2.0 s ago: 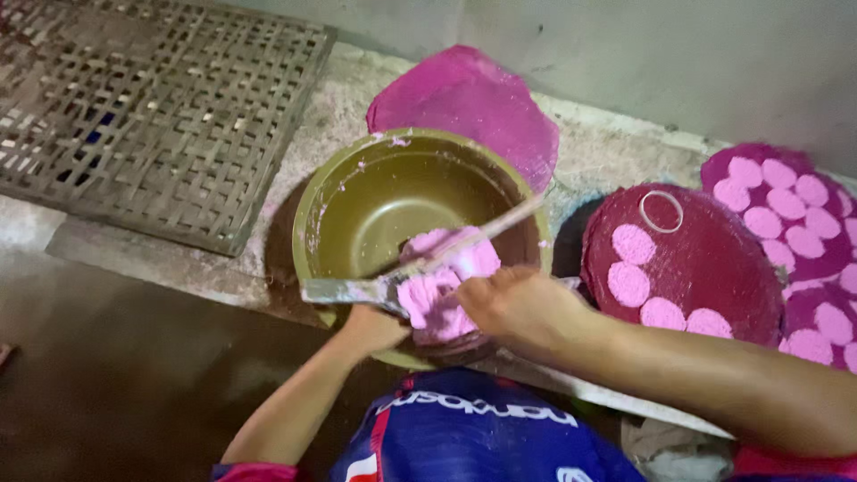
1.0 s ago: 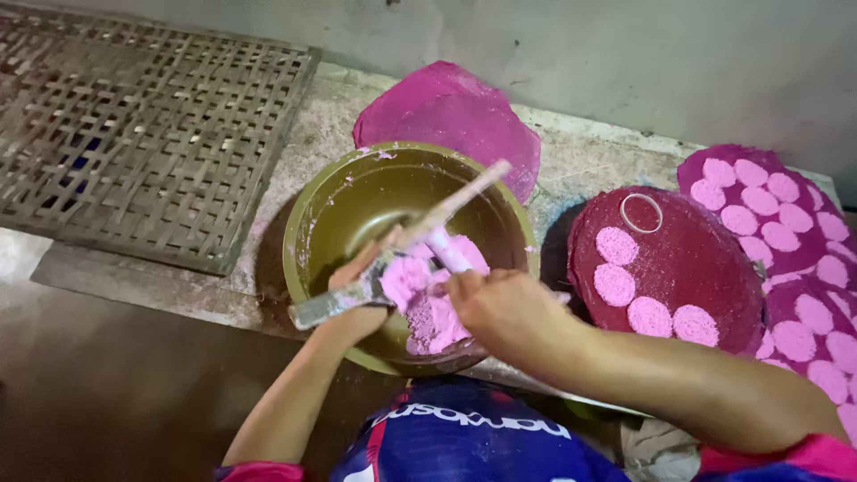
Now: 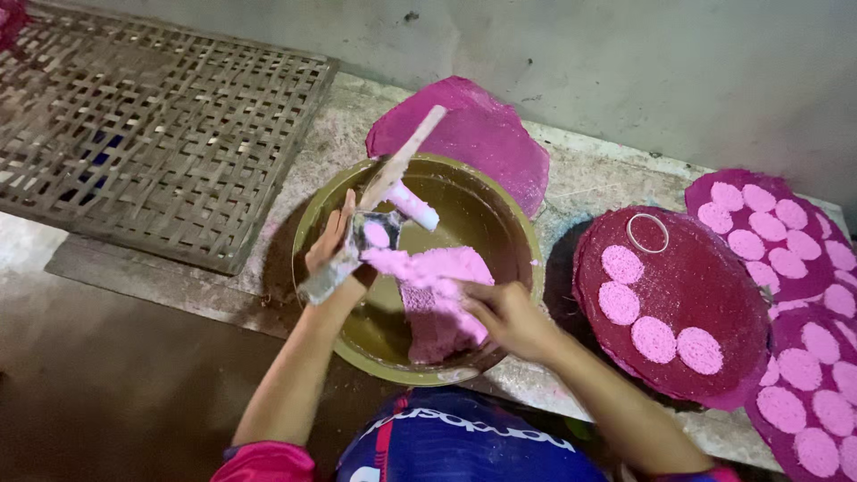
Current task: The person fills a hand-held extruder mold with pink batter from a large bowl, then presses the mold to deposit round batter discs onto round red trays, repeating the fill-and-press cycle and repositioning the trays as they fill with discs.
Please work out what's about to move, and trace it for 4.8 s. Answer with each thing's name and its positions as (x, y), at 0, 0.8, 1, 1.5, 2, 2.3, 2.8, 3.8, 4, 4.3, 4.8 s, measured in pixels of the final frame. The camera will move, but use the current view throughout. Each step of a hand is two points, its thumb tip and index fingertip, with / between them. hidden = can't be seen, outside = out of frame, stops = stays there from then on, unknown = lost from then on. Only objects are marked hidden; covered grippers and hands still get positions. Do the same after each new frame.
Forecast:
wooden hand extruder with brass barrel: (371, 230) (385, 267) (369, 249) (349, 246) (363, 226) (364, 209) (535, 284) (799, 350) (808, 352) outside outside
metal knife: (435, 281) (451, 280) (445, 265) (453, 271) (435, 269) (419, 283) hidden hidden hidden hidden (452, 315)
left hand: (381, 230)/(348, 185) (400, 274)/(404, 245) (398, 265)/(398, 237) (374, 261)/(375, 250) (384, 238)/(368, 195) (382, 199)/(365, 176) (481, 320)/(501, 304) outside (774, 265)/(751, 248) (700, 225)/(680, 221) (635, 284)/(614, 272)
right hand: (462, 304)/(454, 283) (491, 301)/(482, 280) (473, 282)/(463, 265) (482, 291)/(469, 265) (458, 285)/(445, 262) (446, 300)/(436, 280) (652, 265)/(604, 202) outside/(773, 398) outside/(795, 384) outside/(848, 395) outside/(825, 353)

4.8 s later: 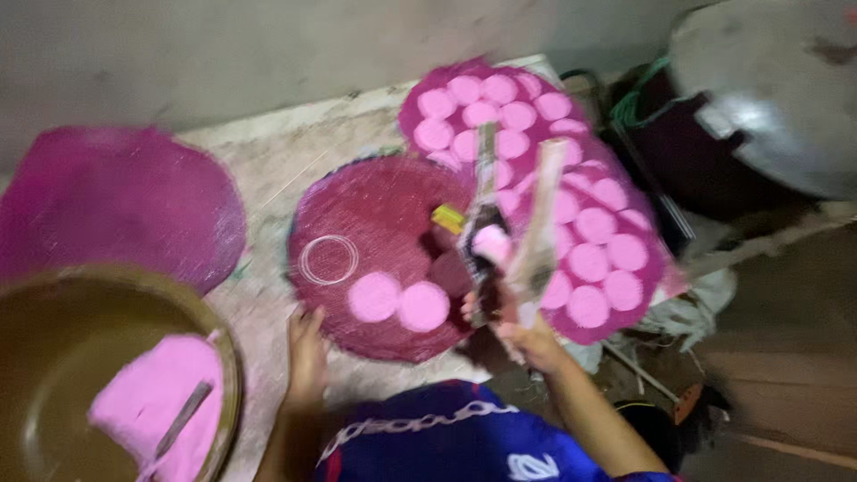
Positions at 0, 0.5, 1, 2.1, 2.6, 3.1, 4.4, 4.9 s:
wooden hand extruder with brass barrel: (503, 249) (455, 291) (469, 267) (320, 258) (334, 249) (318, 264) (434, 240) (494, 256)
white plastic ring: (329, 260) (329, 260) (344, 290) (311, 283) (311, 283) hidden (342, 291) (350, 288)
left hand: (317, 298)/(307, 287) (328, 330)/(274, 294) (361, 318)/(315, 264) (212, 232)/(214, 224) (240, 212)/(244, 208) (219, 228)/(224, 225) (353, 318)/(328, 255) (364, 312)/(334, 255)
right hand: (503, 332)/(481, 282) (450, 381)/(439, 313) (461, 347)/(453, 292) (368, 256)/(396, 300) (371, 252)/(397, 272) (357, 262)/(391, 299) (473, 287)/(438, 261) (534, 305)/(483, 280)

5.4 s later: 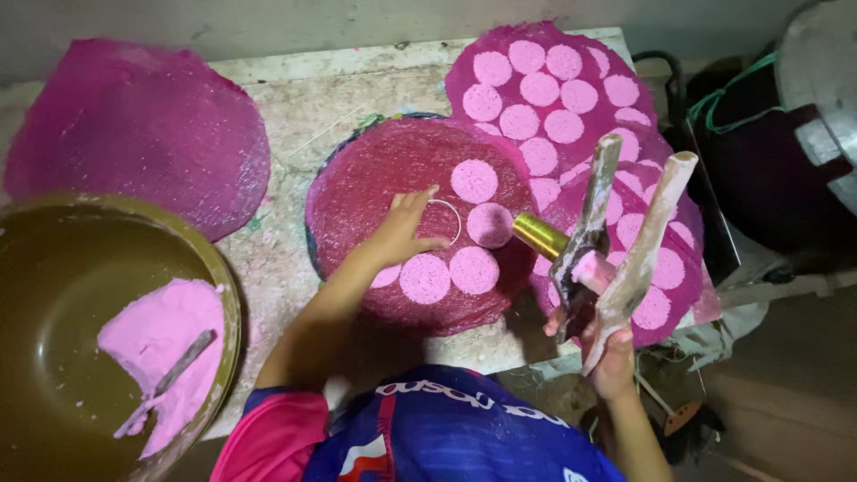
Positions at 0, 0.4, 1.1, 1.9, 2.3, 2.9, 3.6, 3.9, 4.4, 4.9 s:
wooden hand extruder with brass barrel: (600, 272) (542, 233) (431, 210) (436, 206) (439, 190) (499, 175) (558, 266) (389, 453) (414, 421) (433, 396)
white plastic ring: (437, 224) (438, 231) (438, 231) (438, 231) (438, 231) (440, 231) (373, 204) stops
left hand: (447, 245)/(435, 184) (437, 202)/(437, 164) (327, 143)/(352, 157) (340, 136)/(360, 150) (344, 123)/(364, 136) (436, 231)/(425, 178) (427, 278)/(416, 196) outside/(471, 447) outside (399, 451)/(415, 452)
right hand: (629, 336)/(570, 296) (582, 283)/(538, 286) (469, 218)/(492, 255) (469, 214)/(488, 242) (475, 202)/(491, 221) (542, 224)/(500, 227) (554, 335)/(547, 329) outside/(480, 418) outside (595, 381)/(590, 386)

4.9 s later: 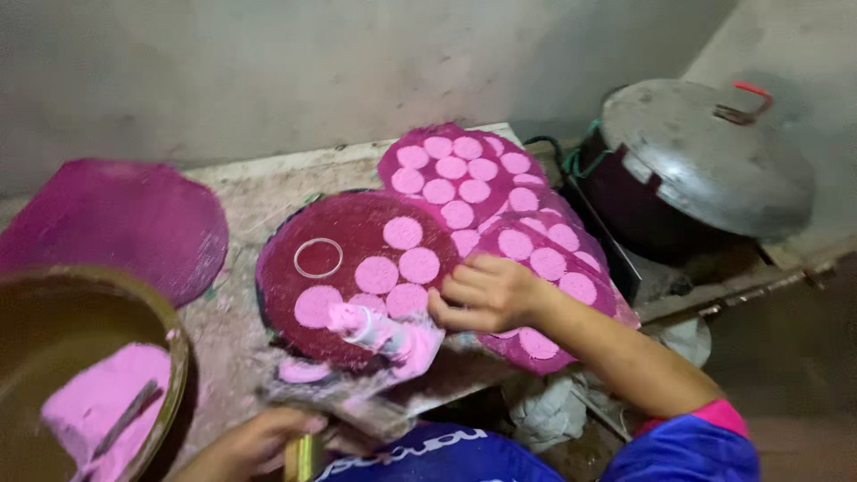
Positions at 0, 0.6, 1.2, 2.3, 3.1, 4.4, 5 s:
wooden hand extruder with brass barrel: (351, 372) (264, 357) outside outside outside outside outside
metal knife: (118, 428) (118, 428) (118, 428) (18, 442) outside outside outside
left hand: (320, 421)/(337, 427) (292, 385)/(282, 359) outside outside outside outside outside
right hand: (446, 299)/(434, 294) (330, 356)/(322, 321) outside outside/(52, 481) outside outside outside

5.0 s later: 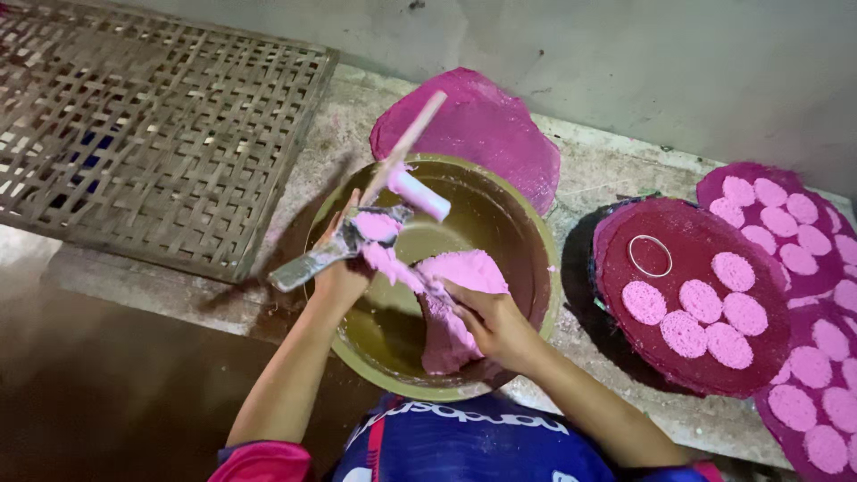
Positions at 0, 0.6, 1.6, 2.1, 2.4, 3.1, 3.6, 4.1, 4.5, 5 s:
wooden hand extruder with brass barrel: (371, 225) (410, 249) (379, 250) (370, 236) (373, 229) (373, 210) (681, 368) (832, 395) (806, 367) outside
metal knife: (431, 289) (479, 273) (484, 280) (478, 261) (428, 283) (433, 317) (447, 311) stops
round red mesh tray: (692, 295) (692, 295) (692, 295) (692, 295) (692, 295) (692, 295) (692, 295) (692, 295) (699, 296) (663, 286)
left hand: (390, 242)/(366, 195) (405, 243)/(394, 197) (406, 276)/(396, 226) (395, 245)/(389, 219) (393, 235)/(371, 189) (403, 247)/(403, 236) (673, 396)/(652, 364) (796, 414)/(788, 379) (734, 277)/(704, 245) (644, 272)/(638, 261)
right hand: (459, 306)/(447, 277) (497, 279)/(490, 273) (529, 306)/(515, 281) (513, 296)/(498, 260) (451, 303)/(440, 274) (506, 319)/(490, 274) (818, 393)/(814, 339) outside (826, 445)/(805, 397) outside/(854, 382)

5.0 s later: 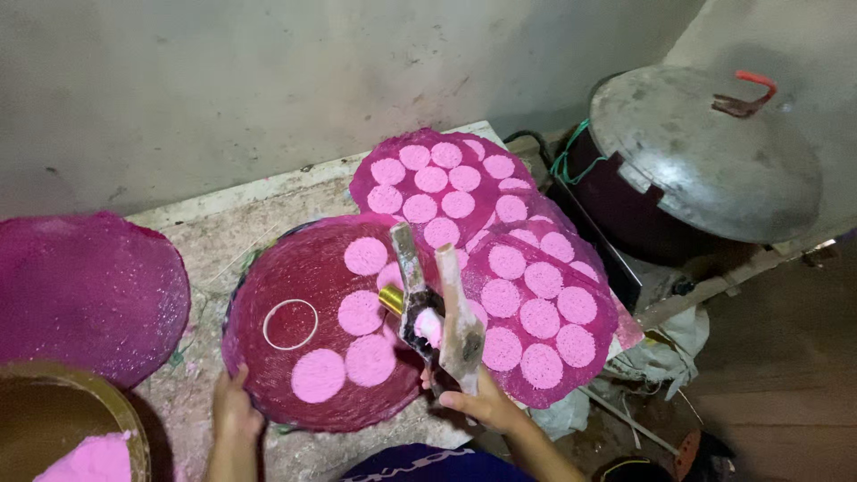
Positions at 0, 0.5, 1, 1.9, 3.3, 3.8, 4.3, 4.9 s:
wooden hand extruder with brass barrel: (437, 325) (418, 332) (413, 331) (269, 335) (257, 330) (257, 323) (400, 265) (438, 270)
white plastic ring: (289, 324) (289, 324) (289, 324) (289, 324) (289, 324) (289, 324) (311, 356) (314, 308)
left hand: (246, 358)/(248, 342) (285, 389)/(254, 362) (297, 400)/(292, 382) (162, 334)/(164, 330) (156, 317)/(169, 313) (185, 323)/(206, 306) (301, 379)/(273, 324) (308, 324)/(279, 273)
right hand: (445, 401)/(431, 364) (429, 408)/(415, 373) (414, 405)/(405, 371) (310, 326)/(356, 359) (292, 328)/(330, 346) (305, 331)/(323, 340) (430, 294)/(397, 294) (465, 302)/(428, 309)

